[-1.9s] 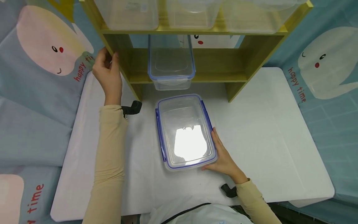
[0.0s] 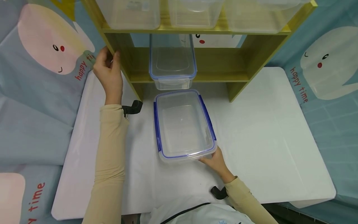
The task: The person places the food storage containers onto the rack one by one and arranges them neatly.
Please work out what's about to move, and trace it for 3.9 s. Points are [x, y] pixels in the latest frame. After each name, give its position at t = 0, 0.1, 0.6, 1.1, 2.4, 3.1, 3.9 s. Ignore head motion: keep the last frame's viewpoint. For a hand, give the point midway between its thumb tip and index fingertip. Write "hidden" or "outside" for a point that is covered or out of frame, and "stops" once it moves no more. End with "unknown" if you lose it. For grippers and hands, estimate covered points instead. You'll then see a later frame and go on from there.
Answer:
large clear food container with dark blue clips: [184, 126] [184, 126] [189, 125] [203, 123] [256, 94] [231, 78] [225, 64]
right hand: [198, 147] [198, 147] [206, 142] [226, 138] [289, 128] [255, 105] [238, 83]

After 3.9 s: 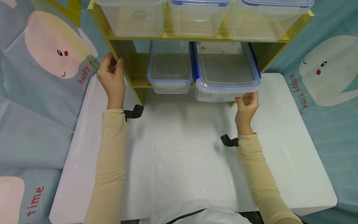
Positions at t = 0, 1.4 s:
right hand: [239, 88] [231, 83]

